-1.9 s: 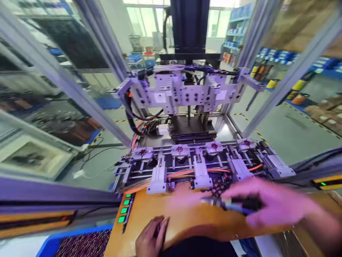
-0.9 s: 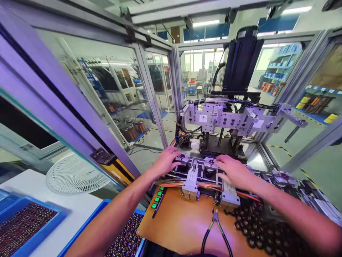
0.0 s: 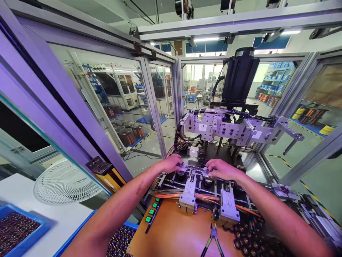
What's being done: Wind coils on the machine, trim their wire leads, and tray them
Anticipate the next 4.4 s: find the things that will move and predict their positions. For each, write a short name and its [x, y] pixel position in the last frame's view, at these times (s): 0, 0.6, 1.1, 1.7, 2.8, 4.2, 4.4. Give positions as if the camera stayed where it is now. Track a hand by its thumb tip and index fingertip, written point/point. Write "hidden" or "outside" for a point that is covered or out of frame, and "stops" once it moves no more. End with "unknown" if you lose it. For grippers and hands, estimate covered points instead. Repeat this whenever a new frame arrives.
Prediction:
red wire-wound stator: [181, 165] [178, 230] [176, 235] stops
red wire-wound stator: [198, 196] [184, 232] [182, 243] stops
red wire-wound stator: [244, 180] [244, 180] [244, 180] [246, 180] [181, 227] stops
red wire-wound stator: [285, 190] [285, 190] [285, 190] hidden [186, 234] stops
bare black stator core: hidden hidden hidden hidden [240, 247] [183, 162] [180, 163]
left hand: [184, 167]/[185, 163] [177, 232]/[181, 233] [237, 188]/[240, 179] [250, 186]/[250, 181] [171, 251]/[173, 242] [180, 237]/[178, 218] [179, 237]/[178, 220]

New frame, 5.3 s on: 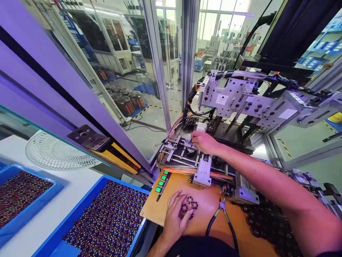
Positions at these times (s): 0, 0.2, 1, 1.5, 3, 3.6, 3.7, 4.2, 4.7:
bare black stator core: hidden hidden hidden hidden [235, 151] [226, 150] stops
left hand: [191, 208]/[187, 196] [191, 208]/[188, 196] [186, 179]/[186, 168] [201, 155]/[198, 144] [188, 201]/[185, 192] [183, 200]/[180, 191] [183, 200]/[180, 191] [183, 200]/[181, 192] [177, 207]/[172, 196]
right hand: [189, 145]/[189, 143] [189, 145]/[189, 142] [234, 191]/[220, 182] [270, 248]/[262, 236] [235, 155]/[233, 158] [224, 154]/[226, 154] [224, 155]/[226, 154] [233, 158]/[225, 156] [269, 211]/[263, 203]

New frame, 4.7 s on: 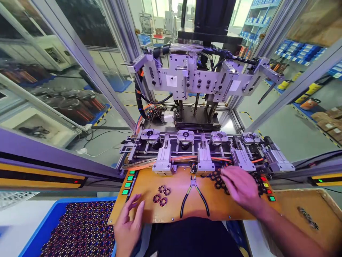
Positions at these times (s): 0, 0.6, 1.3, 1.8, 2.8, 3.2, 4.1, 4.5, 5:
bare black stator core: hidden [212, 198] [198, 200] [211, 160] [219, 134] stops
bare black stator core: hidden hidden hidden hidden hidden hidden [233, 190] [223, 196] [206, 205]
left hand: [144, 203]/[139, 194] [206, 208]/[209, 195] [201, 207]/[200, 194] [174, 194]/[170, 183] [151, 194]/[145, 189] [152, 194]/[146, 188] [142, 199]/[139, 193] [198, 205]/[200, 199] [211, 214]/[211, 198]
right hand: [221, 175]/[215, 170] [216, 202]/[213, 202] [202, 203]/[198, 206] [213, 161]/[210, 165] [223, 135]/[219, 138] [228, 137]/[218, 136] [238, 186]/[233, 183] [229, 200]/[224, 199] [212, 209]/[208, 212]

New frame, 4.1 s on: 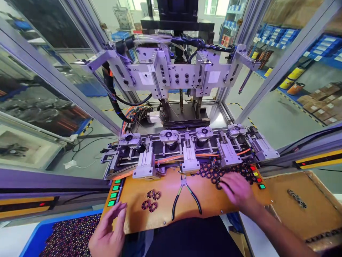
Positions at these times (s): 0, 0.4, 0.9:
bare black stator core: [220, 186] [210, 193] [188, 208]
left hand: [125, 209]/[122, 202] [182, 208]/[184, 201] [193, 217]/[192, 200]
right hand: [223, 180]/[220, 178] [216, 196]/[211, 196] [193, 211]/[189, 216]

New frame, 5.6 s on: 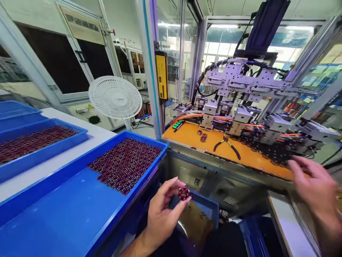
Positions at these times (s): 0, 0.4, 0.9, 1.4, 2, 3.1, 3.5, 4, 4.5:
red wire-wound stator: [183, 193] outside [203, 254] [212, 240] [218, 248] outside outside outside outside
left hand: [187, 199]/[178, 180] outside outside/[197, 223] [215, 253]/[206, 215] outside/[222, 241] outside outside outside outside
right hand: [291, 162]/[289, 158] outside outside [225, 248]/outside [225, 253]/outside [217, 251]/outside [228, 256]/outside outside outside

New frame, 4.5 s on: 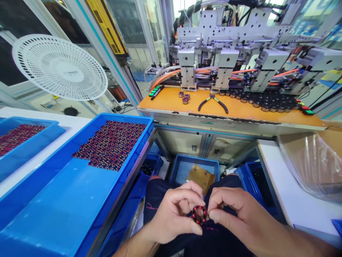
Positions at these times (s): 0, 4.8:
red wire-wound stator: [200, 214] [194, 204]
left hand: [205, 243]/[205, 208] [191, 220]/[192, 203]

